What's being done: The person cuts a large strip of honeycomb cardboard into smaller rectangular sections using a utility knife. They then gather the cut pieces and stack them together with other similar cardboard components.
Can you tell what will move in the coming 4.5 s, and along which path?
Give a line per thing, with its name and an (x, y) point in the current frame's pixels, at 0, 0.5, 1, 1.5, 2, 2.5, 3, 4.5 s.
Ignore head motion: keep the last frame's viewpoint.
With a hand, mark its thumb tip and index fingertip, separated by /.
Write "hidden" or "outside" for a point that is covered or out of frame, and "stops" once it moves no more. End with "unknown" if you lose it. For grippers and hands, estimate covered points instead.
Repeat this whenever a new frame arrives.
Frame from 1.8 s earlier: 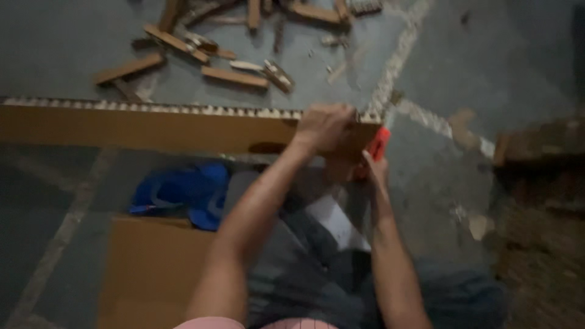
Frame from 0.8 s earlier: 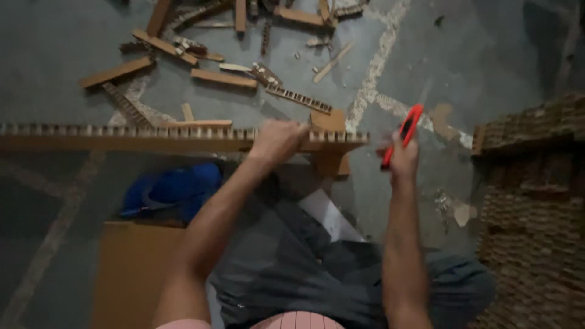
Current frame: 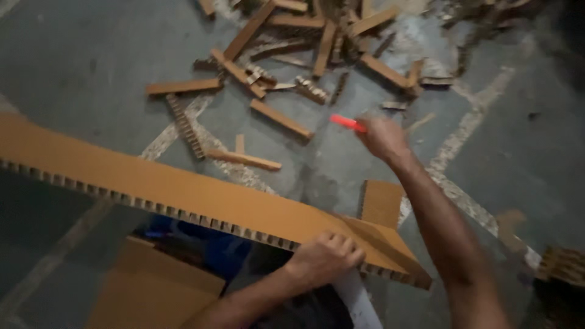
orange utility knife: (349, 124) (390, 78) (345, 69) (291, 136) (478, 133) (464, 296) (435, 268) (387, 260)
long honeycomb cardboard strip: (206, 199) (209, 200) (206, 201) (183, 189) (203, 187) (245, 173) (259, 181) (240, 175)
thin cardboard offcut: (282, 120) (305, 76) hidden hidden hidden hidden hidden hidden
left hand: (348, 259)/(348, 251) (347, 257)/(341, 254) (347, 258)/(339, 255) (353, 256)/(346, 250) (364, 240)/(359, 232) (391, 206)/(392, 194) (398, 210)/(403, 190) (390, 195)/(396, 183)
right hand: (357, 133)/(358, 128) (388, 95)/(393, 86) (345, 88)/(354, 64) (307, 128)/(305, 122) (473, 163)/(476, 145) (440, 309)/(480, 293) (419, 285)/(446, 267) (384, 269)/(397, 254)

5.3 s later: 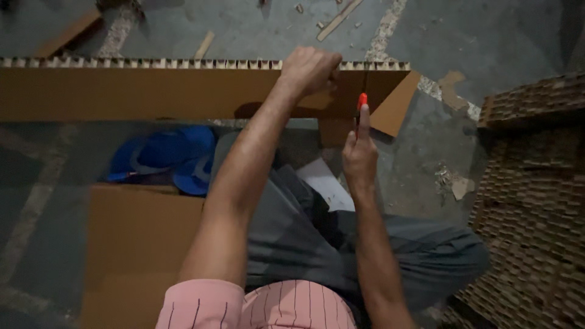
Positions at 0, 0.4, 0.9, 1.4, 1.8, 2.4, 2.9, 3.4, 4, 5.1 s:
orange utility knife: (361, 110) (360, 105) (383, 128) (402, 146) (372, 116) (361, 101) (337, 140) (371, 119) (363, 99) (409, 141)
long honeycomb cardboard strip: (197, 91) (200, 91) (200, 90) (171, 92) (196, 92) (204, 90) (173, 93) (193, 90) (200, 89) (183, 88)
cardboard rectangle: hidden hidden hidden (456, 85) (466, 122) stops
cardboard rectangle: hidden hidden hidden hidden hidden hidden (387, 96) (419, 103) stops
left hand: (333, 87)/(330, 71) (333, 86)/(332, 69) (336, 75)/(336, 62) (300, 79)/(297, 69) (338, 88)/(338, 68) (336, 82)/(339, 64) (330, 78)/(334, 67) (328, 79)/(326, 69) (332, 79)/(331, 66) (301, 74)/(304, 60)
right hand: (353, 132)/(369, 105) (352, 129)/(369, 101) (330, 146)/(344, 117) (386, 158)/(405, 134) (364, 134)/(385, 106) (352, 127)/(367, 96) (343, 157)/(346, 129) (363, 133)/(384, 107) (355, 123)/(371, 94) (397, 149)/(425, 124)

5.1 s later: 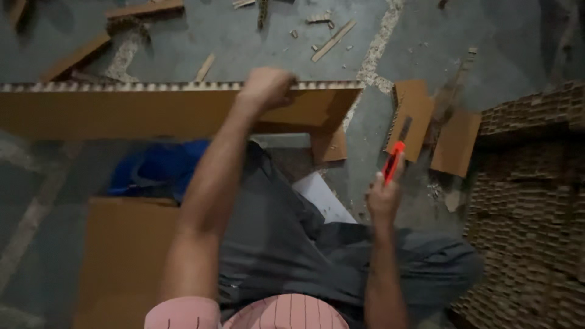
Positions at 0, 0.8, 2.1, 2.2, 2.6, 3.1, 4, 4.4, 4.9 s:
orange utility knife: (394, 162) (348, 113) (343, 126) (344, 124) (345, 110) (360, 158) (342, 121) (366, 141) (392, 163)
long honeycomb cardboard strip: (178, 111) (199, 111) (211, 113) (210, 111) (212, 99) (191, 112) (235, 111) (232, 108) (214, 108)
cardboard rectangle: hidden hidden hidden hidden hidden (385, 118) (398, 110) stops
left hand: (291, 98)/(294, 85) (322, 106)/(324, 90) (319, 99)/(318, 90) (320, 99)/(319, 88) (324, 93)/(325, 79) (297, 101)/(298, 91) (318, 101)/(320, 89) (317, 94)/(317, 85) (281, 96)/(280, 85)
right hand: (383, 169)/(408, 146) (340, 140)/(353, 113) (337, 149)/(351, 121) (337, 148)/(351, 120) (332, 143)/(346, 114) (354, 169)/(367, 148) (335, 145)/(349, 118) (323, 166)/(330, 144) (376, 173)/(398, 151)

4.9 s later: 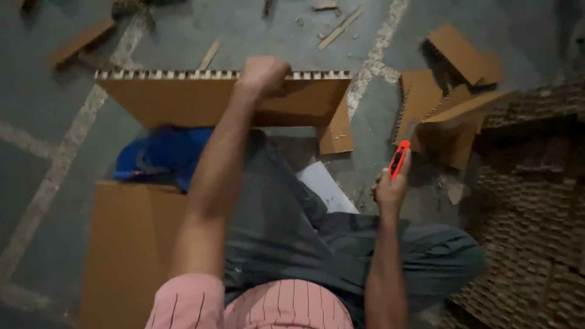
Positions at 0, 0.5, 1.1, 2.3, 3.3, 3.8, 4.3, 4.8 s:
orange utility knife: (399, 159) (354, 121) (345, 118) (362, 113) (367, 130) (369, 136) (375, 132) (348, 109)
long honeycomb cardboard strip: (224, 99) (271, 103) (278, 90) (305, 97) (308, 91) (289, 95) (314, 92) (318, 94)
left hand: (291, 89)/(291, 77) (327, 96)/(330, 84) (335, 85)/(339, 75) (330, 89)/(330, 77) (331, 81)/(334, 70) (306, 85)/(311, 71) (310, 84)/(313, 72) (315, 85)/(317, 72)
right hand: (383, 168)/(405, 147) (345, 146)/(361, 119) (333, 153)/(346, 125) (352, 139)/(370, 112) (337, 151)/(352, 129) (359, 148)/(376, 128) (359, 143)/(381, 127) (340, 134)/(355, 108)

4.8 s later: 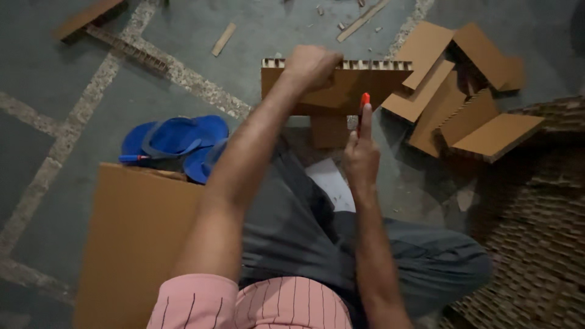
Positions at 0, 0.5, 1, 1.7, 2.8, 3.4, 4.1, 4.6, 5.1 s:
orange utility knife: (364, 106) (363, 101) (345, 138) (355, 109) (344, 149) (349, 184) stops
long honeycomb cardboard strip: (333, 88) (335, 88) (307, 82) (341, 91) (312, 89) (362, 71) (385, 88) (479, 51) (425, 55)
stack of honeycomb cardboard rectangles: (498, 136) (498, 136) (498, 136) (498, 136) (498, 136) (536, 130) (505, 116) (492, 105) (500, 91)
cardboard rectangle: hidden hidden (383, 77) (455, 53) (455, 53) (455, 53) (455, 53) hidden hidden
left hand: (329, 78)/(332, 64) (331, 81)/(337, 64) (328, 74)/(327, 60) (324, 83)/(326, 70) (309, 74)/(310, 54) (330, 83)/(316, 75) (387, 92)/(372, 57) (470, 56)/(448, 37) (421, 52)/(414, 50)
right hand: (355, 131)/(371, 104) (355, 126)/(373, 96) (345, 158)/(352, 133) (346, 137)/(364, 109) (338, 163)/(345, 143) (491, 141)/(530, 142) (471, 142)/(498, 148) (451, 132)/(460, 130) (457, 130)/(458, 130)

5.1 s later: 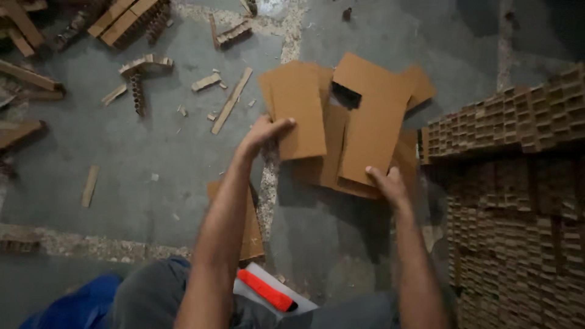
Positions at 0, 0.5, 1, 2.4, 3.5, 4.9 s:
long honeycomb cardboard strip: (300, 114) (311, 150) (267, 177) hidden hidden hidden
stack of honeycomb cardboard rectangles: (373, 139) (345, 154) (291, 177) (281, 176) (285, 167) (304, 177)
cardboard rectangle: (408, 164) (408, 164) (408, 164) (374, 167) (346, 97) hidden
cardboard rectangle: (366, 76) (366, 76) (366, 76) (366, 76) (331, 78) hidden
left hand: (291, 117)/(291, 111) (301, 162)/(292, 144) (255, 186)/(258, 174) (309, 191)/(284, 151) (314, 194)/(288, 154) (263, 175)/(244, 160)
right hand: (369, 166)/(374, 160) (358, 173)/(356, 167) (321, 181)/(327, 164) (366, 167)/(400, 154) (353, 109)/(367, 98) (352, 168)/(370, 153)

